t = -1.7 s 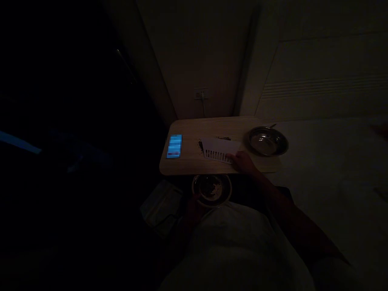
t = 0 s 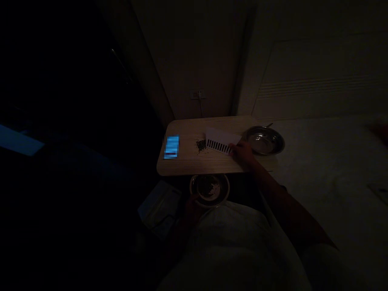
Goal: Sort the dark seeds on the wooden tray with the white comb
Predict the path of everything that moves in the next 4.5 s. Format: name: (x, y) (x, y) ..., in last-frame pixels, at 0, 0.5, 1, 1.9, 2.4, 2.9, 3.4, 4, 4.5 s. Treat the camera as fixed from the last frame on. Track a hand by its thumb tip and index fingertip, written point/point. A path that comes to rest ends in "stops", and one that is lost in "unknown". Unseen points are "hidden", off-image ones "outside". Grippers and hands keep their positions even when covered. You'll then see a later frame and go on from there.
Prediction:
white comb: (222, 141) (220, 144) (219, 143) (220, 143) (222, 145) (234, 146) (252, 140) (224, 146) (226, 145)
right hand: (229, 144)/(231, 148) (231, 143)/(232, 147) (228, 145)/(231, 151) (230, 146)/(231, 150) (233, 146)/(233, 150) (249, 137)/(250, 139) (259, 134)/(258, 131) (228, 144)/(233, 144) (235, 152)/(237, 146)

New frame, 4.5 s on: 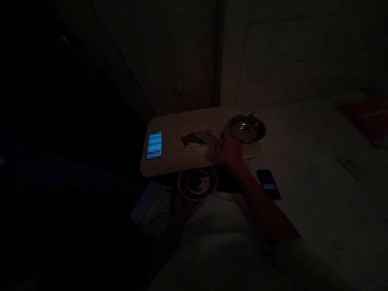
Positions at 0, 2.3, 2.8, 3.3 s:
white comb: (209, 138) (202, 144) (199, 144) (195, 145)
right hand: (218, 144)/(220, 137) (209, 145)/(207, 140) (206, 144)/(204, 141) (204, 145)/(202, 142)

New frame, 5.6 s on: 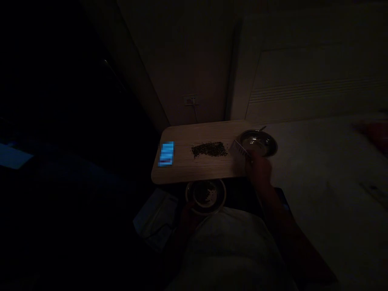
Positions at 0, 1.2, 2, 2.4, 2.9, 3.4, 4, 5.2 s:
white comb: (239, 151) (224, 153) (227, 155) (231, 155) (231, 158) (227, 164) (229, 157) (231, 158)
right hand: (248, 158)/(247, 152) (236, 157)/(231, 150) (238, 159)/(233, 153) (242, 159)/(238, 153) (244, 162)/(239, 157) (240, 168)/(234, 164) (241, 162)/(236, 157) (241, 163)/(235, 157)

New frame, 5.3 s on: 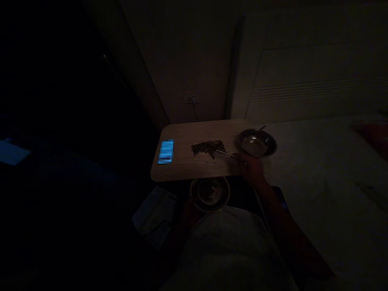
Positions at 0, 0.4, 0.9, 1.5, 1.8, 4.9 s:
white comb: (229, 156) (226, 157) (223, 159) (215, 160) (213, 160) (225, 163)
right hand: (239, 162)/(232, 156) (238, 163)/(232, 157) (235, 163)/(229, 158) (227, 163)/(220, 157) (225, 163)/(218, 158) (238, 168)/(232, 163)

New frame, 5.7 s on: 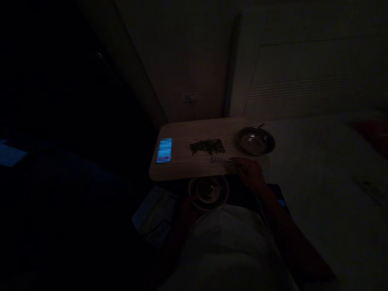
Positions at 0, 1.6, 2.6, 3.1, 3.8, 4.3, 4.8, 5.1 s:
white comb: (223, 162) (213, 166) (222, 144) (210, 160) (211, 166) stops
right hand: (236, 165)/(229, 160) (222, 162)/(217, 159) (236, 145)/(233, 140) (225, 166)/(217, 160) (224, 177)/(214, 172) (254, 179)/(247, 172) (269, 204)/(280, 202) (268, 202)/(281, 195)

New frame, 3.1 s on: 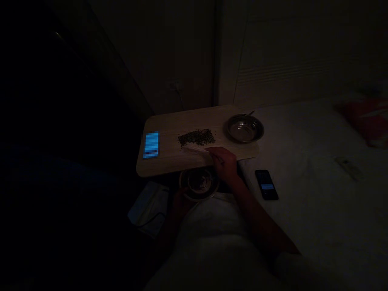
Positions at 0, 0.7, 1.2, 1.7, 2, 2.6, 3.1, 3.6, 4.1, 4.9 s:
right hand: (213, 156)/(204, 151) (214, 167)/(203, 163) (242, 167)/(236, 160) (258, 188)/(268, 186) (258, 187)/(269, 180) (268, 181)/(268, 181) (271, 183)/(267, 180) (272, 185)/(267, 181) (272, 184)/(269, 182) (200, 176)/(196, 155)

